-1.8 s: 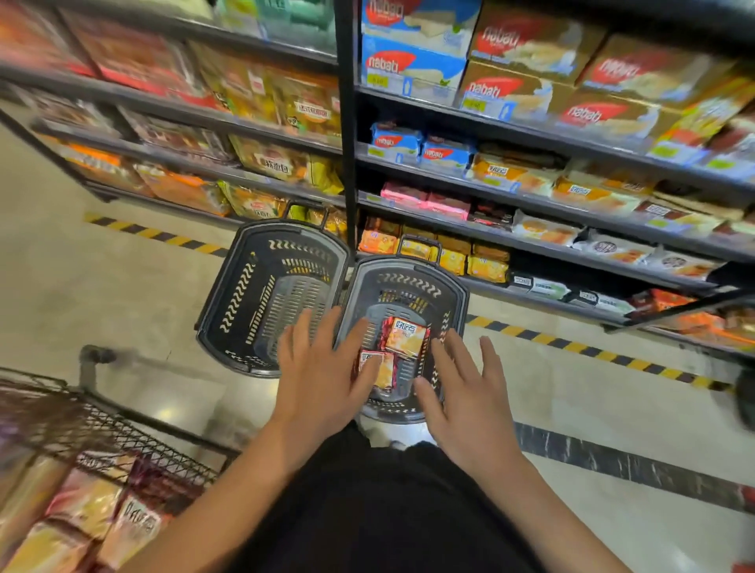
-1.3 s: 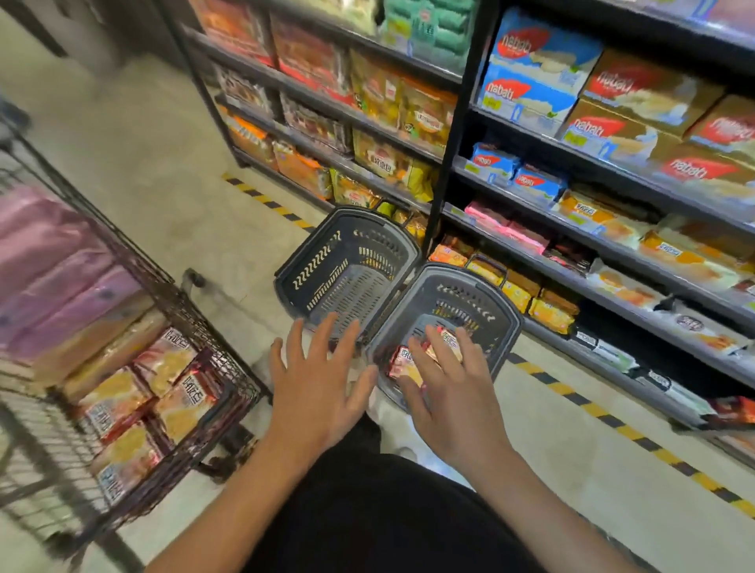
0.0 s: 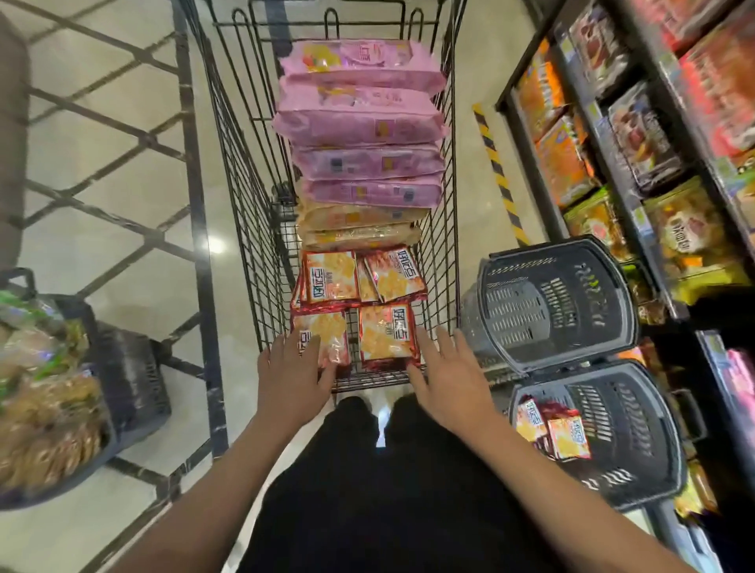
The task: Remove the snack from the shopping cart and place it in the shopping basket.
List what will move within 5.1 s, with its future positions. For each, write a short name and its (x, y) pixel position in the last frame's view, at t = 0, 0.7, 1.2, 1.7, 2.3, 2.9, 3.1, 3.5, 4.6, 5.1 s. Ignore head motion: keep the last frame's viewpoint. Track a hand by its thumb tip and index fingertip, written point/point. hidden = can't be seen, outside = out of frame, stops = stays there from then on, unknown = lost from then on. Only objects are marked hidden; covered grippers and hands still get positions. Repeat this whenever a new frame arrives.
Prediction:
crimson biscuit packet: (322, 336) (320, 339) (322, 332) (326, 322) (420, 363) (598, 508) (636, 543) (658, 519) (537, 428) (535, 427)
red-orange biscuit packet: (387, 332) (384, 331) (384, 322) (429, 321) (551, 427) outside outside outside (578, 441) (576, 443)
left hand: (330, 363)/(314, 346) (330, 350)/(292, 350) (333, 350)/(306, 343) (313, 320)/(290, 311) (402, 331)/(394, 317) (608, 475)/(598, 461) (652, 501)/(647, 497) (676, 506)/(669, 484) (541, 423)/(538, 411) (540, 421)/(534, 397)
right hand: (410, 366)/(424, 332) (382, 350)/(419, 323) (383, 336)/(400, 327) (436, 327)/(464, 318) (602, 431)/(590, 421) outside outside outside (594, 449)/(591, 454) (583, 454)/(585, 457)

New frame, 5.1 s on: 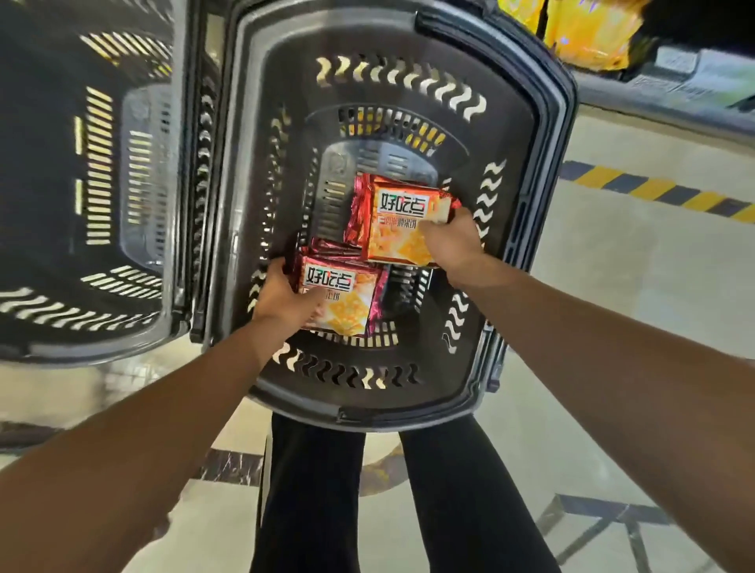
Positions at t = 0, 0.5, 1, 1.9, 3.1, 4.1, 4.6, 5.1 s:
left hand: (325, 289)/(290, 263) (269, 370)/(223, 306) unknown
right hand: (424, 225)/(436, 215) (463, 326)/(469, 272) unknown

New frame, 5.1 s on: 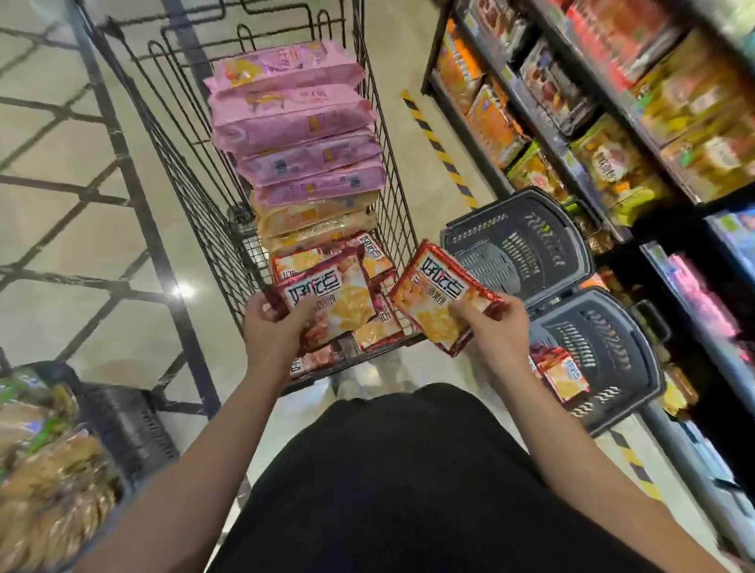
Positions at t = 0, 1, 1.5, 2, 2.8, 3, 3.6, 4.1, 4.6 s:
crimson biscuit packet: (328, 300) (587, 465) (625, 440) (610, 388) (538, 368) (527, 370) stops
red-orange biscuit packet: (442, 297) (677, 550) (689, 534) (679, 457) (578, 379) (567, 378) (574, 381) stops
left hand: (317, 297)/(290, 293) (582, 431)/(575, 431) (627, 406)/(612, 403) (616, 379)/(602, 366) (545, 365)/(526, 352) (524, 364)/(518, 358) (557, 367)/(549, 351) (650, 379)/(630, 353) (696, 378)/(667, 332)
right hand: (452, 302)/(481, 299) (725, 561)/(714, 558) (745, 546)/(728, 541) (720, 465)/(716, 474) (596, 382)/(597, 387) (585, 379)/(585, 386) (608, 392)/(604, 392) (674, 416)/(677, 411) (740, 409)/(738, 388)

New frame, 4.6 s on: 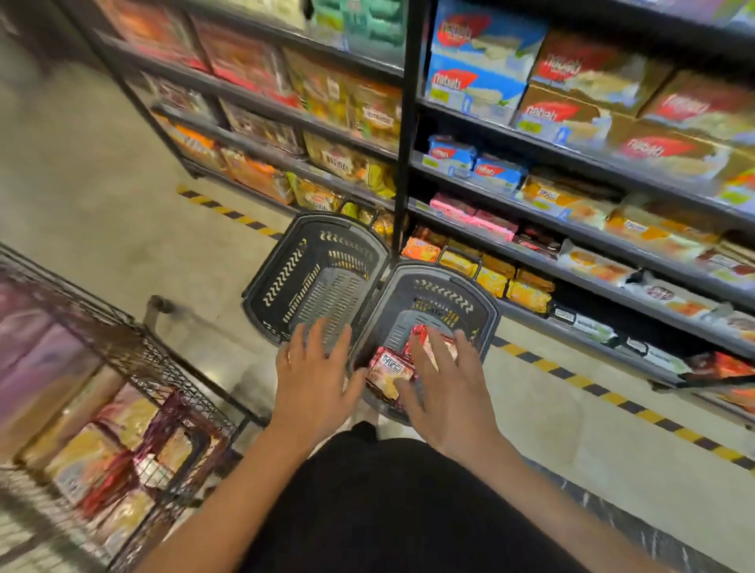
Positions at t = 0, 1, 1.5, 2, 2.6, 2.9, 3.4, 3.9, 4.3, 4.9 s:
red-orange biscuit packet: (83, 463) (83, 463) (83, 463) (83, 463) (73, 463) (50, 487) (7, 521) (47, 530) (196, 485) (386, 452)
crimson biscuit packet: (129, 413) (129, 413) (129, 413) (129, 413) (127, 415) (116, 428) (63, 441) (156, 447) (324, 436) (511, 483)
left hand: (362, 369)/(340, 334) (107, 524)/(70, 507) (27, 538)/outside (74, 481)/(53, 504) (83, 477)/(73, 496) (60, 492)/(35, 521) outside outside (146, 478)/(159, 479) (365, 425)/(361, 429)
right hand: (400, 377)/(415, 345) (141, 495)/(163, 443) (60, 498)/(77, 458) (119, 432)/(121, 394) (133, 429)/(149, 405) (132, 431)/(125, 412) (75, 456)/(83, 424) (161, 441)/(185, 403) (334, 422)/(351, 409) (540, 485)/(546, 484)

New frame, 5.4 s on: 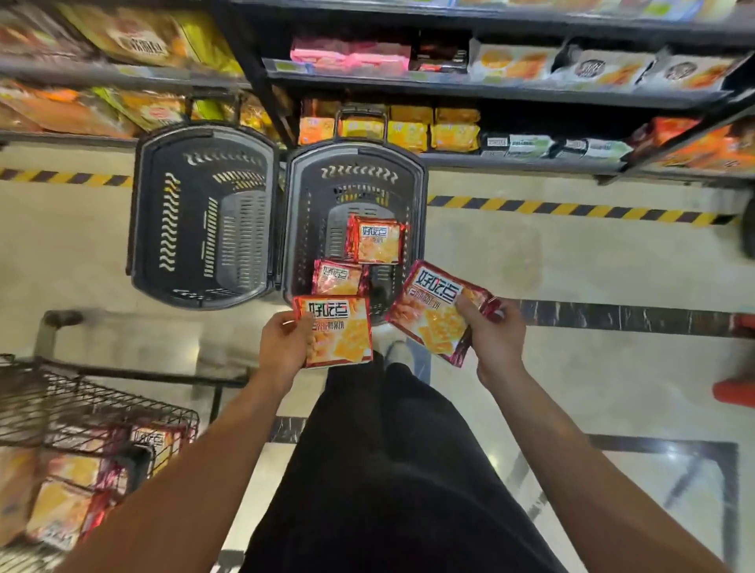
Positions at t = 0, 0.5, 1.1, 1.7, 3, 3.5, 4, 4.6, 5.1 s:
red-orange biscuit packet: (334, 331) (331, 286) (341, 286) (337, 278) stops
crimson biscuit packet: (439, 311) (379, 241) (375, 245) stops
red-orange biscuit packet: (59, 514) (59, 514) (59, 514) (59, 514) (59, 514) (59, 514) (59, 514) (62, 508) (52, 571)
crimson biscuit packet: (73, 468) (73, 468) (73, 468) (73, 468) (73, 468) (73, 468) (73, 468) (69, 455) (20, 523)
left hand: (309, 312)/(307, 317) (315, 274)/(314, 274) (321, 276)/(315, 273) (319, 277)/(305, 269) outside outside outside (60, 515)/(91, 534) outside
right hand: (459, 296)/(478, 298) (389, 234)/(401, 233) (381, 238)/(392, 228) (379, 272)/(385, 255) outside/(87, 528) outside (53, 518)/(58, 486) (89, 450)/(121, 423) (32, 498)/(33, 477)

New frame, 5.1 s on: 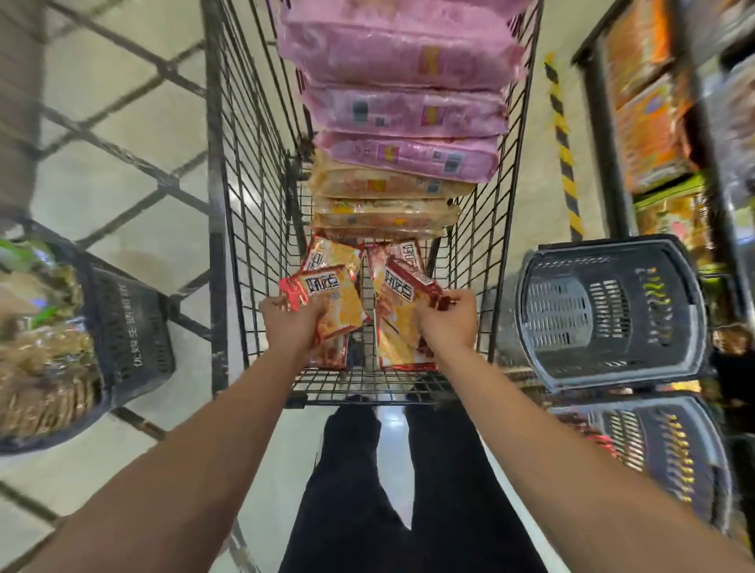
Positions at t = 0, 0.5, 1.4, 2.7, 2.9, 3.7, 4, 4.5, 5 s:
red-orange biscuit packet: (323, 301) (306, 316) outside (616, 526) (596, 490) (584, 479) (576, 478) stops
crimson biscuit packet: (408, 302) (451, 366) outside outside (636, 546) (621, 507) stops
left hand: (324, 303)/(290, 298) (266, 319)/(262, 313) (504, 536)/(516, 539) (627, 521)/(614, 502) (603, 485)/(594, 471) (592, 465)/(582, 439) (679, 534)/(654, 491) outside outside/(551, 480)
right hand: (421, 298)/(442, 295) (485, 363)/(494, 353) outside outside (664, 568)/outside (641, 536)/(644, 530) outside outside outside

